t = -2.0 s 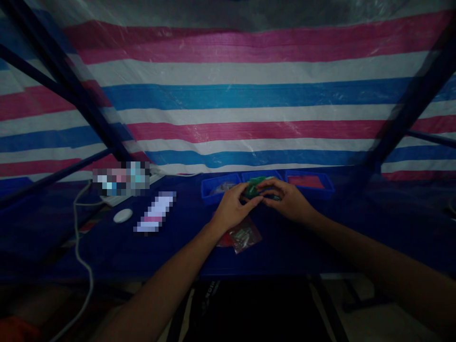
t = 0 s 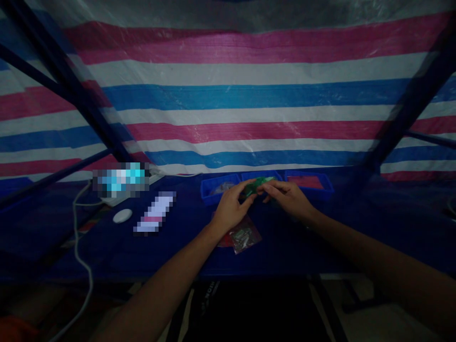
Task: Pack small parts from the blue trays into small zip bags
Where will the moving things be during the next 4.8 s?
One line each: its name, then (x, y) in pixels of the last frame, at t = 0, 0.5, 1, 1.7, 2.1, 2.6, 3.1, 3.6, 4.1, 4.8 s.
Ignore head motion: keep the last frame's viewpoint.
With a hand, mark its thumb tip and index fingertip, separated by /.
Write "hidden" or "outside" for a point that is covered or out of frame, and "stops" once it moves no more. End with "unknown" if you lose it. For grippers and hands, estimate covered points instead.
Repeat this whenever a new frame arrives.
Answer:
small zip bag of green parts: (254, 188) (258, 187) (255, 186) (263, 183) (252, 189) (259, 188) (254, 186) (256, 184) (260, 184) (263, 181)
left hand: (258, 197)/(259, 182) (256, 195)/(254, 179) (263, 201)/(261, 183) (256, 193)/(256, 180) (258, 196)/(260, 183) (257, 195)/(255, 179) (258, 196)/(260, 192) (242, 187)/(249, 179) (255, 197)/(258, 178) (246, 195)/(255, 189)
right hand: (264, 188)/(260, 192) (263, 194)/(263, 185) (264, 190)/(261, 187) (267, 186)/(271, 183) (264, 198)/(258, 190) (263, 194)/(264, 185) (262, 194)/(259, 190) (263, 195)/(260, 187) (267, 191)/(260, 188) (275, 191)/(271, 180)

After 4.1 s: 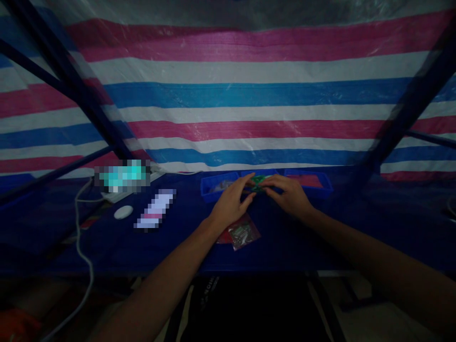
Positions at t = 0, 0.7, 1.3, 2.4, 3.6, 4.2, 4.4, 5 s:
pile of empty clear zip bags: hidden (290, 208) (286, 205) (260, 210) stops
left hand: (253, 195)/(257, 176) (244, 194)/(254, 187) (244, 191)/(252, 185) (247, 192)/(253, 186) (245, 191)/(252, 185) (266, 223)/(266, 205) (260, 212)/(261, 199) (247, 205)/(253, 196)
right hand: (265, 189)/(258, 186) (273, 189)/(269, 178) (297, 227)/(285, 204) (272, 212)/(265, 198) (288, 204)/(281, 206) (272, 194)/(264, 190) (270, 201)/(262, 196) (263, 207)/(257, 200)

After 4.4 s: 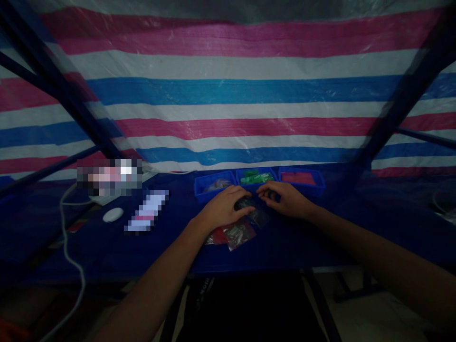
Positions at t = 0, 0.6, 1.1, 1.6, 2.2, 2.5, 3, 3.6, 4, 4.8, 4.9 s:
small clear zip bag: hidden hidden hidden (246, 202) (250, 192) (250, 193) (246, 193) (240, 193) stops
left hand: (255, 212)/(255, 198) (242, 204)/(248, 195) (241, 201)/(247, 197) (242, 202)/(247, 197) (249, 194)/(252, 191) (249, 193)/(250, 184) (247, 192)/(247, 184) (242, 185)/(240, 180) stops
right hand: (265, 200)/(257, 195) (258, 206)/(252, 199) (260, 203)/(249, 198) (259, 205)/(251, 197) (259, 194)/(259, 186) (257, 194)/(257, 186) (257, 197)/(255, 187) (259, 203)/(253, 200) (258, 204)/(249, 197) (259, 205)/(248, 200) (260, 205)/(249, 201)

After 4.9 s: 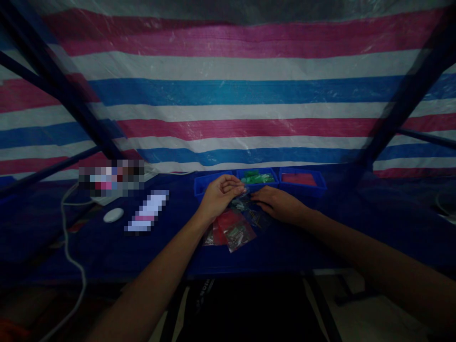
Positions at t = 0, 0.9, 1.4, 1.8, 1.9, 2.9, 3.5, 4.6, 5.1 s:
small clear zip bag: (240, 193) (240, 192) (240, 193) (242, 195) (242, 196) (242, 198) (246, 197) stops
left hand: (244, 189)/(240, 182) (244, 189)/(241, 177) (245, 191)/(241, 178) (246, 192)/(243, 181) (246, 192)/(244, 183) (246, 194)/(244, 185) (250, 197)/(248, 187) (252, 200)/(252, 190) (249, 195)/(246, 183)
right hand: (260, 206)/(249, 202) (260, 205)/(254, 197) (259, 205)/(255, 198) (258, 204)/(252, 205) (257, 205)/(252, 206) (265, 199)/(258, 198) (261, 195)/(254, 191) stops

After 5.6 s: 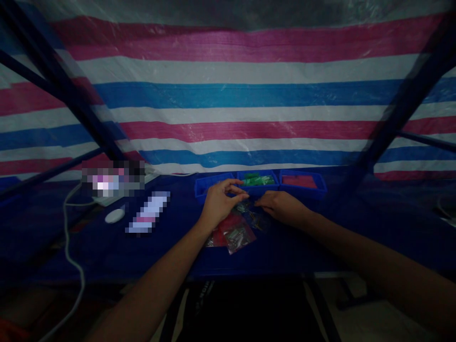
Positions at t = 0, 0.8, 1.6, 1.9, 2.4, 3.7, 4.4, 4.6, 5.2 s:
small clear zip bag: (244, 199) (243, 199) (243, 199) (244, 199) (246, 202) (253, 199) stops
left hand: (249, 196)/(244, 184) (247, 194)/(244, 184) (246, 194)/(243, 184) (247, 195)/(245, 185) (251, 199)/(249, 188) (254, 202)/(253, 190) (254, 203)/(254, 190) (254, 204)/(254, 191) (254, 200)/(252, 187)
right hand: (263, 208)/(253, 209) (263, 203)/(252, 201) (276, 193)/(270, 190) (273, 200)/(269, 200) (274, 201)/(268, 202) (261, 198)/(257, 194) (261, 199)/(256, 196) (259, 201)/(253, 199) (260, 197)/(258, 190)

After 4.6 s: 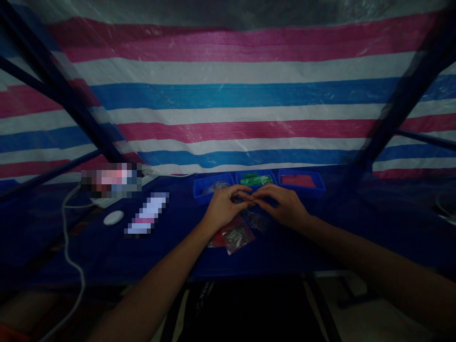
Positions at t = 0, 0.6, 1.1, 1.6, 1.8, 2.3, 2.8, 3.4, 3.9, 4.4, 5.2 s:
small clear zip bag: (252, 199) (254, 198) (252, 198) (253, 198) (252, 199) (221, 187) (222, 185) (219, 186) stops
left hand: (252, 204)/(253, 191) (252, 201)/(251, 187) (250, 198)/(250, 187) (250, 198)/(250, 187) (251, 199)/(252, 188) (228, 183)/(231, 178) (219, 184)/(221, 183) (233, 187)/(237, 185) (253, 207)/(256, 196) (250, 199)/(251, 199) (254, 201)/(255, 201)
right hand: (257, 201)/(252, 199) (258, 197)/(256, 191) (258, 196)/(258, 189) (258, 197)/(257, 190) (256, 199)/(255, 191) (259, 199)/(254, 188) (253, 217)/(245, 214) (256, 210)/(246, 209) (263, 199)/(256, 199) (257, 201)/(255, 190) (258, 200)/(257, 191)

